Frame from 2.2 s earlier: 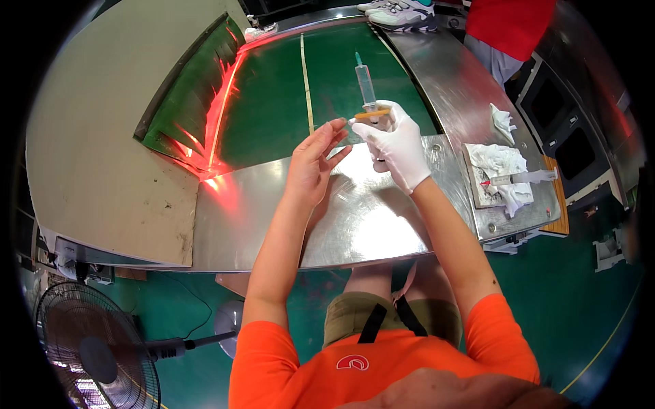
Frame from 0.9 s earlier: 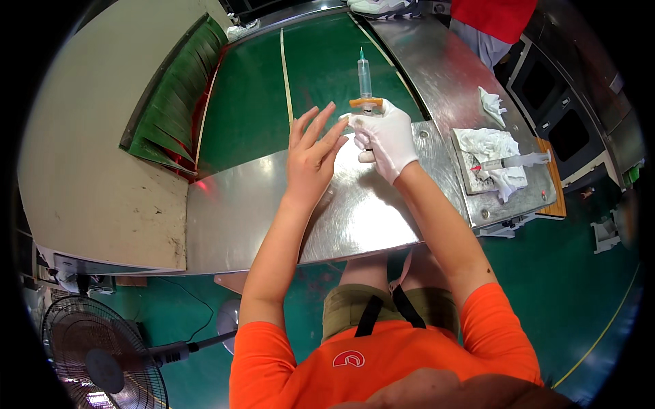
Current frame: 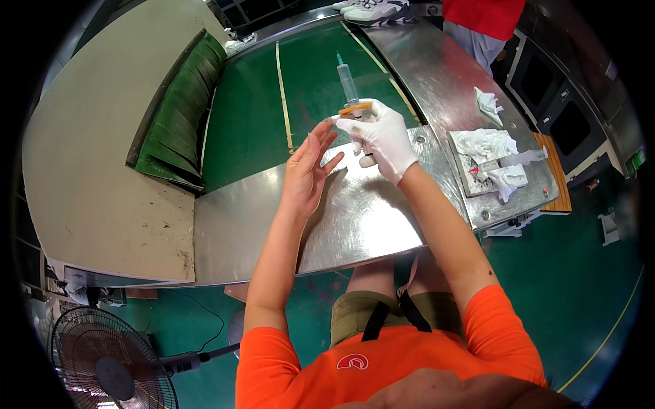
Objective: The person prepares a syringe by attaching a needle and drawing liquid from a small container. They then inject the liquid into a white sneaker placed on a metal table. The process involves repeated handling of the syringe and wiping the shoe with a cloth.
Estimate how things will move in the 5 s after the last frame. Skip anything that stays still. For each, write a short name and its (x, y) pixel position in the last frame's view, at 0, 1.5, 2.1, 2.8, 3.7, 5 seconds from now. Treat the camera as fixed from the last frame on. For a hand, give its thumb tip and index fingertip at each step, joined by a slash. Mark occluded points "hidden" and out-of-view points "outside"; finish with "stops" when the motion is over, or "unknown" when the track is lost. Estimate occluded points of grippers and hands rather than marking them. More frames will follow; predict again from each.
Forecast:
syringe with green needle and orange grip: (354, 104) (352, 110) (322, 151) (321, 154) (325, 156) (309, 164)
left hand: (311, 135)/(327, 123) (299, 132)/(314, 117) (271, 129)/(288, 127) (272, 133)/(292, 131) (274, 131)/(296, 132) (257, 141)/(278, 144)
right hand: (340, 121)/(346, 113) (340, 120)/(343, 120) (328, 161)/(329, 152) (321, 166)/(324, 155) (324, 170)/(328, 162) (318, 178)/(320, 184)

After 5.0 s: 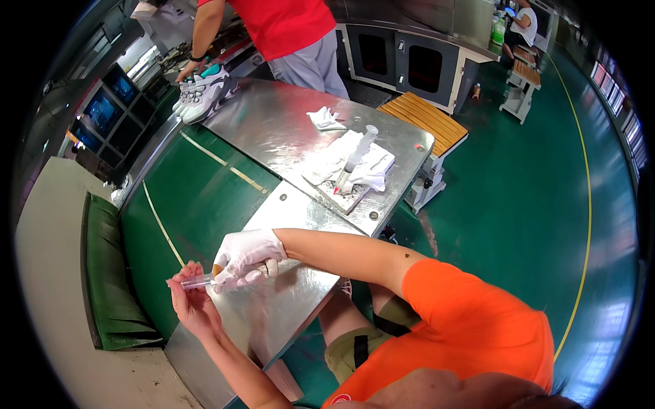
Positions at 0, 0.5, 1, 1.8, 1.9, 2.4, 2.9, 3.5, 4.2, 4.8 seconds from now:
syringe with green needle and orange grip: (211, 278) (205, 270) (214, 269) (212, 270) (214, 270) (218, 271) (217, 273) (215, 270) (218, 275) (206, 258)
left hand: (167, 283)/(182, 276) (164, 281)/(177, 266) (174, 274)/(189, 263) (169, 276)/(182, 264) (170, 275)/(184, 264) (174, 273)/(188, 263) (173, 275)/(187, 265) (172, 272)/(183, 263) (173, 274)/(185, 265) (191, 259)/(199, 243)
right hand: (220, 287)/(227, 289) (224, 282)/(201, 251) (222, 279)/(221, 269) (226, 284)/(210, 261) (230, 282)/(213, 262) (228, 283)/(225, 274) (224, 284)/(225, 281) (225, 283)/(217, 265) (219, 285)/(228, 283) (208, 253)/(210, 256)

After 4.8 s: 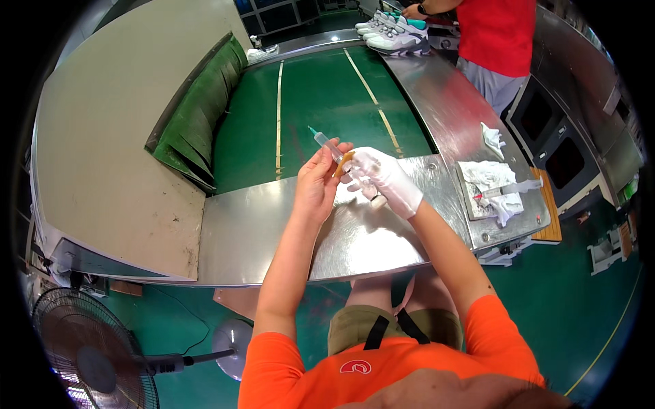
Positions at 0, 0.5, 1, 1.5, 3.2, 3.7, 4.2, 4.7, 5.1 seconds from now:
syringe with green needle and orange grip: (340, 158) (352, 168) (367, 195) (367, 184) (432, 103) (437, 107) (446, 107) (451, 105) (469, 154)
left hand: (325, 148)/(337, 142) (341, 155)/(356, 147) (351, 171)/(374, 164) (352, 176)/(378, 164) unknown
right hand: (356, 155)/(345, 159) (386, 208)/(345, 162) (374, 282)/(364, 181) (369, 231)/(353, 191) (431, 149)/(417, 112) (431, 152)/(421, 115) (440, 148)/(431, 112) (443, 147)/(436, 108) (449, 209)/(462, 151)

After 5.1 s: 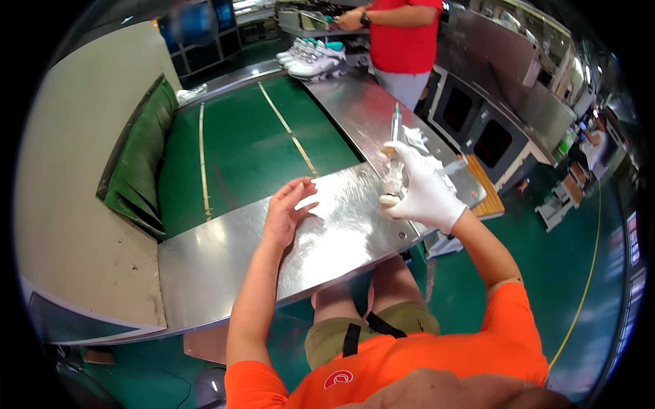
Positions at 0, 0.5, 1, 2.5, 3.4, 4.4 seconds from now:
syringe with green needle and orange grip: (394, 151) (414, 210) (405, 227) (435, 202) (432, 203) (419, 206)
syringe with red needle: (447, 171) (447, 171) (447, 171) (442, 176) (418, 160) (438, 141)
left hand: (299, 183)/(308, 180) (308, 195)/(315, 193) (417, 193)/(418, 171) (404, 193)/(402, 182) (409, 185)/(403, 181) (437, 164)/(429, 159)
right hand: (386, 204)/(387, 150) (406, 254)/(411, 205) (400, 266)/(402, 219) (425, 241)/(434, 193) (419, 242)/(430, 198) (408, 240)/(419, 202)

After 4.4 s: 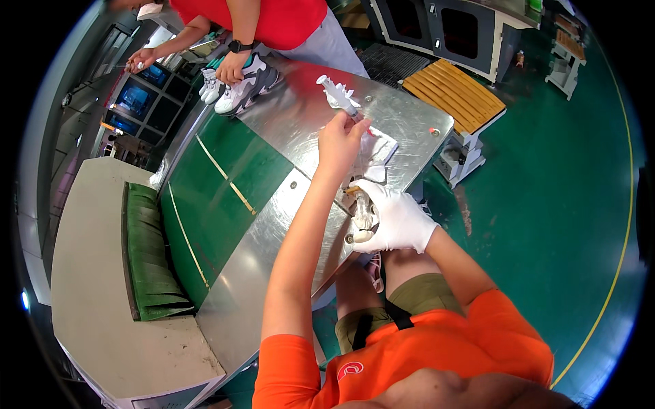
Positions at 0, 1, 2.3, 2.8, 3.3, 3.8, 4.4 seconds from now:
syringe with red needle: (342, 103) (359, 101) (364, 109) (349, 108) (332, 116) (306, 154) (294, 175)
left hand: (367, 122)/(359, 120) (376, 126)/(365, 123) (385, 129)/(372, 127) (379, 126)/(368, 122) (355, 120)/(355, 126) (322, 151)/(329, 154) (317, 172)/(321, 169)

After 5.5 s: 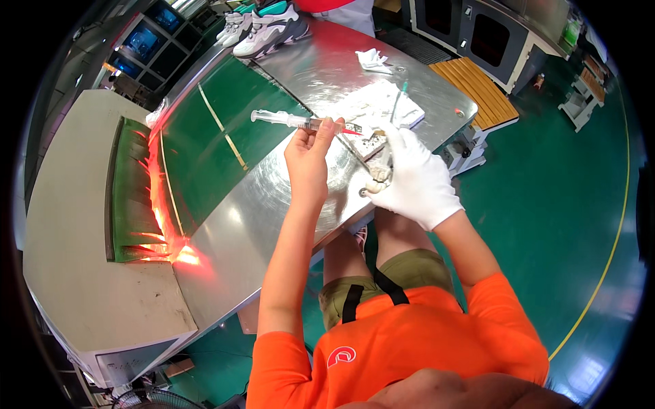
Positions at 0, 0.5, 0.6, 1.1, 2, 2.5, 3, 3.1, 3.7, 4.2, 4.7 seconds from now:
syringe with green needle and orange grip: (387, 137) (404, 100) (401, 95) stops
syringe with red needle: (303, 123) (296, 108) (301, 103) (324, 95) (328, 89) (337, 87) (341, 85) (341, 86) (330, 86) (339, 86) (307, 96)
left hand: (328, 121)/(332, 123) (326, 114)/(321, 114) (332, 112)/(326, 110) (351, 111)/(341, 107) (354, 106)/(343, 105) (358, 107)/(345, 107) (360, 107)/(349, 105) (360, 107)/(349, 105) (356, 104)/(347, 105) (361, 103)/(349, 105) (330, 94)/(332, 101)
right hand: (375, 186)/(387, 127) (379, 150)/(402, 94) (378, 143)/(399, 88) (379, 141)/(398, 90) stops

